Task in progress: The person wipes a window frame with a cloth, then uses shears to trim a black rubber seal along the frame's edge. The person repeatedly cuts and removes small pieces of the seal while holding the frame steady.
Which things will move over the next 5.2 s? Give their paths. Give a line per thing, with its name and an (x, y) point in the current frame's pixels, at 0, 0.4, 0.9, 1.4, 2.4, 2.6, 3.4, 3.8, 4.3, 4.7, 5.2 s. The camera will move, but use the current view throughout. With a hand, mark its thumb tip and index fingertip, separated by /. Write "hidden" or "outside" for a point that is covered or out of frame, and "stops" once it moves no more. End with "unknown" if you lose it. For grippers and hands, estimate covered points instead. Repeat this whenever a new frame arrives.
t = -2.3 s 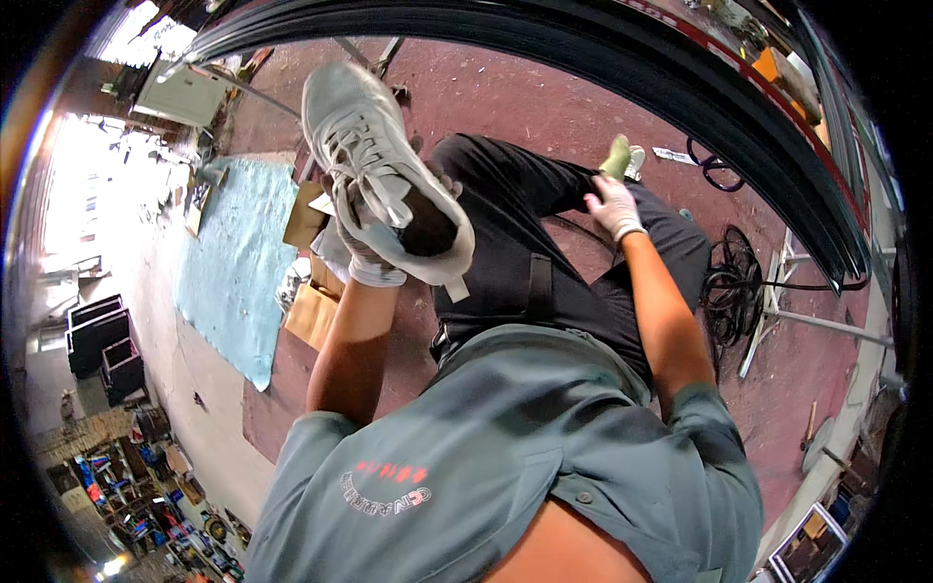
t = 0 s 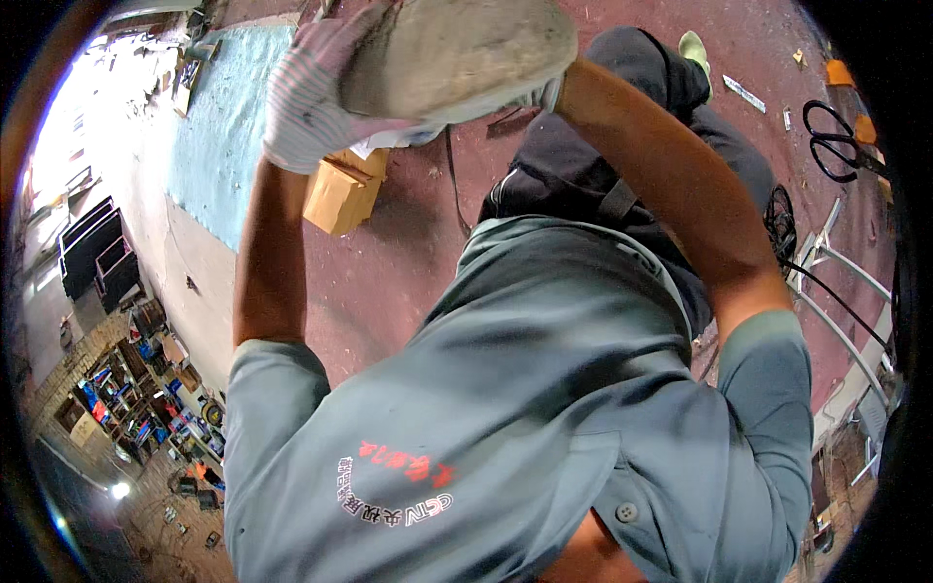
white sneaker: (455, 61) (458, 53) (518, 40) (360, 31) (454, 31) (463, 44) (449, 24) (480, 22) (534, 24) (492, 12) (456, 13)
left hand: (404, 109)/(384, 10) (411, 95)/outside (454, 93)/outside (310, 30)/(341, 15) outside (414, 13)/(452, 22) (437, 77)/outside (443, 84)/outside (495, 84)/outside (452, 83)/outside (444, 73)/outside
right hand: outside outside (510, 10)/outside (493, 109)/(477, 106) (435, 65)/(425, 45) (444, 58)/(428, 36) (496, 2)/(468, 6) outside outside outside (541, 14)/(530, 12)

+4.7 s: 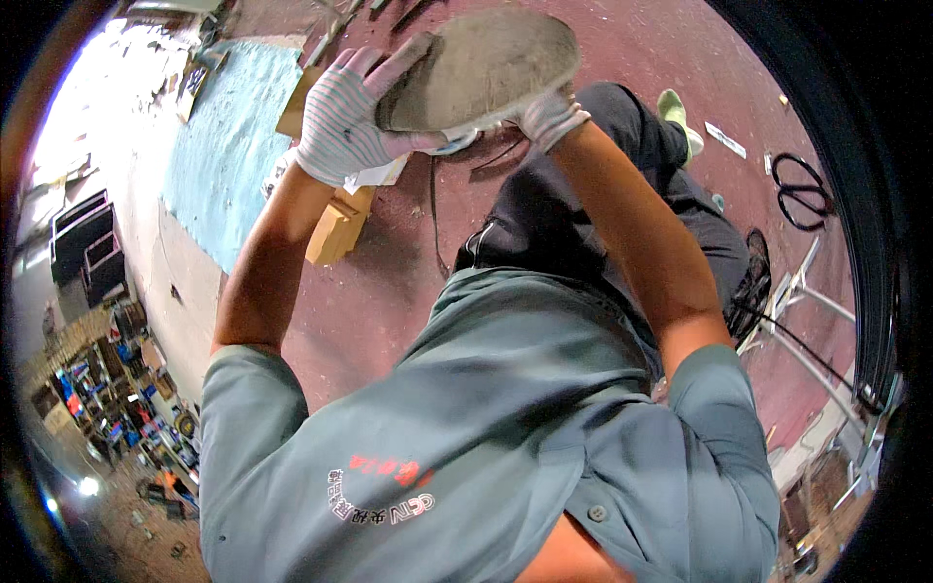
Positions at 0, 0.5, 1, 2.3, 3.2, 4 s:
white sneaker: (478, 73) (443, 74) (446, 76) (422, 86) (468, 34) (591, 51)
left hand: (434, 143)/(423, 36) (428, 132)/(398, 38) (439, 123)/(402, 40) (413, 115)/(385, 66) (434, 44)/(415, 11) (584, 91)/(576, 75)
right hand: (499, 35)/(451, 49) (526, 72)/(517, 69) (504, 237)/(495, 209) (671, 166)/(658, 144) (697, 300)/(701, 287) (689, 258)/(690, 257)

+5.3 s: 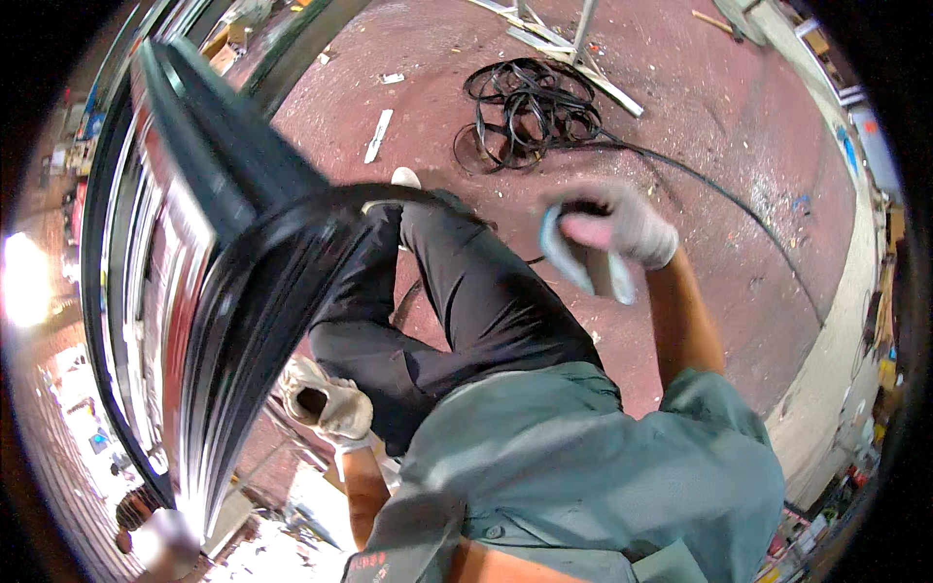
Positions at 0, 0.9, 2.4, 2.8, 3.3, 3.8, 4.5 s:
white sneaker: (324, 399) (338, 400) (299, 422) (309, 410) (306, 422) (312, 411) (312, 411)
white and blue insole: (580, 259) (412, 311) (312, 431) (314, 417) (313, 456) hidden hidden
left hand: (310, 394)/(312, 370) (313, 404)/(329, 375) (273, 446)/(279, 401) (284, 428)/(293, 384) (279, 430)/(295, 384) (284, 417)/(305, 374) (275, 414)/(302, 370)
right hand: (571, 223)/(546, 199) (477, 326)/(480, 293) (352, 433)/(339, 394) (324, 421)/(324, 405) (349, 445)/(347, 436) (363, 446)/(358, 436) (356, 439)/(354, 438)

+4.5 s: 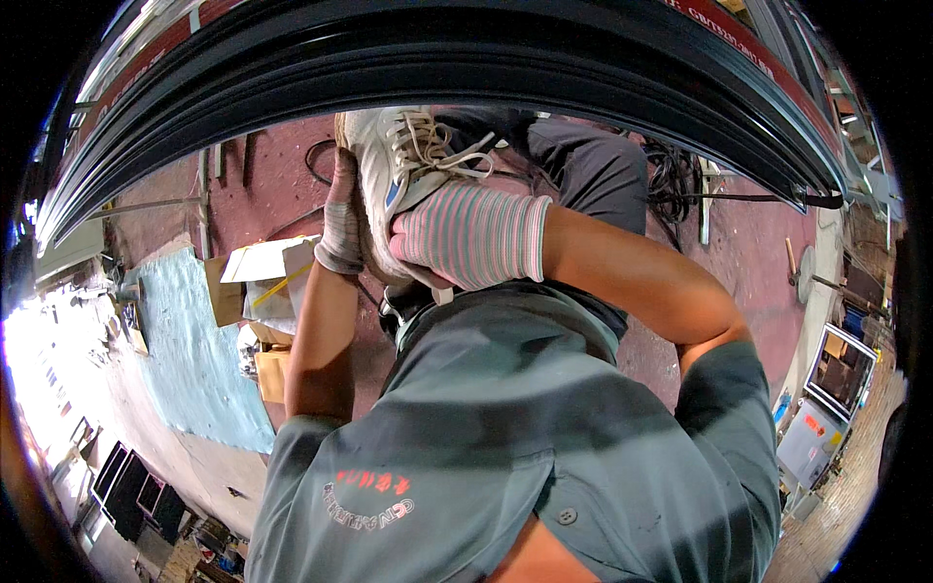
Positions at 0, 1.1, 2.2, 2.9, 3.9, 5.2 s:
white sneaker: (391, 182) (392, 176) (427, 153) (365, 167) (339, 195) (383, 166)
left hand: (336, 145)/(404, 135) (307, 166)/(380, 129) (378, 134)/(423, 127) (310, 142)/(358, 124) (222, 172)/(281, 106) (319, 151)/(359, 118)
right hand: (427, 257)/(418, 253) (425, 233)/(413, 216) (425, 159)/(414, 139) (405, 238)/(376, 220) (470, 301)/(437, 276) (431, 203)/(414, 177)

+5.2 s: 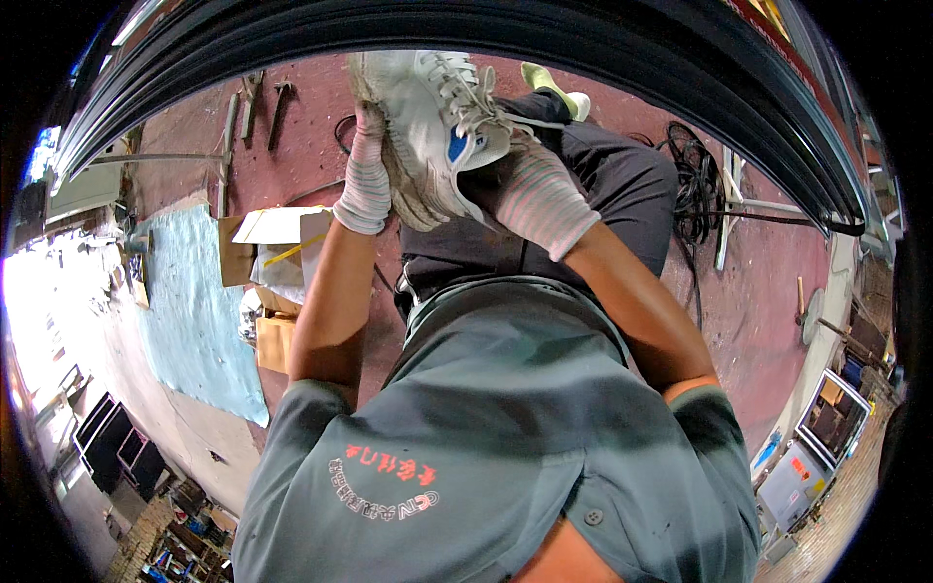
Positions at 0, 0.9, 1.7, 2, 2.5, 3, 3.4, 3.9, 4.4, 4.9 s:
white sneaker: (426, 134) (411, 140) (508, 174) (564, 222) (676, 257) (723, 222) (707, 197) (713, 184) (752, 148) (705, 171)
left hand: (366, 106)/(406, 85) (322, 128)/(347, 99) (409, 149)/(494, 128) (486, 199)/(543, 170) (644, 219)/(666, 223) (736, 210)/(717, 148) (712, 161)/(729, 149) (730, 145)/(737, 134) (717, 154)/(720, 138) (677, 155)/(681, 144)
right hand: (468, 178)/(454, 151) (693, 231)/(692, 220) (602, 314)/(605, 251) (540, 341)/(540, 270) (610, 328)/(626, 277) (654, 259)/(673, 221) (688, 193)/(703, 173) (722, 169)/(740, 156) (729, 178)/(764, 175) (669, 190)/(660, 196)

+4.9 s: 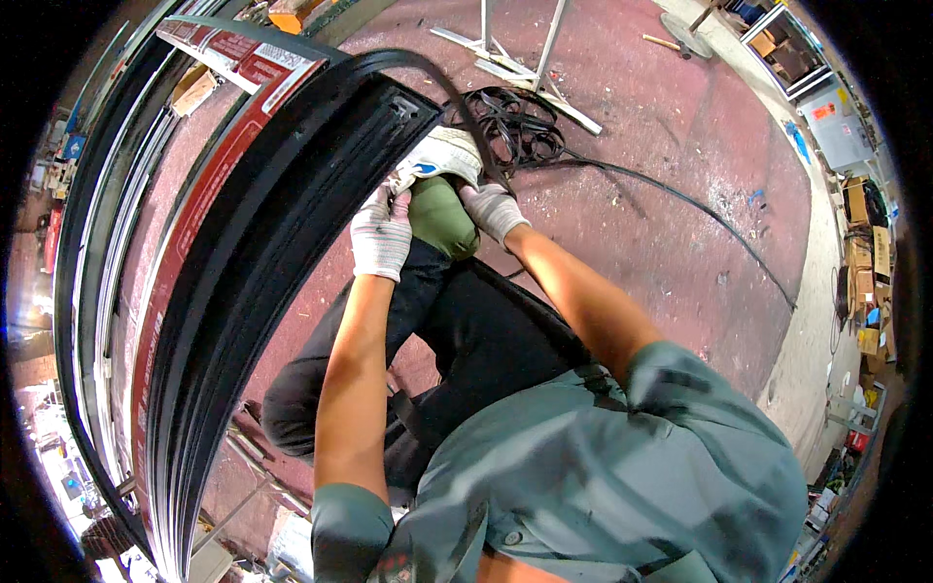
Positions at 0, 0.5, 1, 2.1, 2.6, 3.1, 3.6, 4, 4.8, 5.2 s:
white sneaker: (440, 154) (446, 180) (442, 197) (320, 322) (320, 322) (320, 322) hidden hidden hidden hidden
black-handled shears: hidden hidden hidden hidden hidden hidden hidden (367, 228) (490, 266) (505, 292)
left hand: (405, 192)/(398, 181) (396, 219)/(391, 216) (403, 222)/(399, 213) (345, 375)/(324, 369) (334, 427)/(321, 419) (160, 426)/(126, 419) (175, 431)/(139, 440) (176, 428)/(146, 427) (197, 323)/(166, 271) (214, 248)/(199, 233)
right hand: (460, 189)/(468, 195) (485, 244)/(502, 249) (480, 258)/(496, 267) (449, 279)/(445, 245) (445, 277)/(438, 250) (454, 257)/(448, 246) (330, 222)/(333, 216) (344, 201)/(347, 192) (482, 273)/(479, 276) (490, 333)/(487, 298)

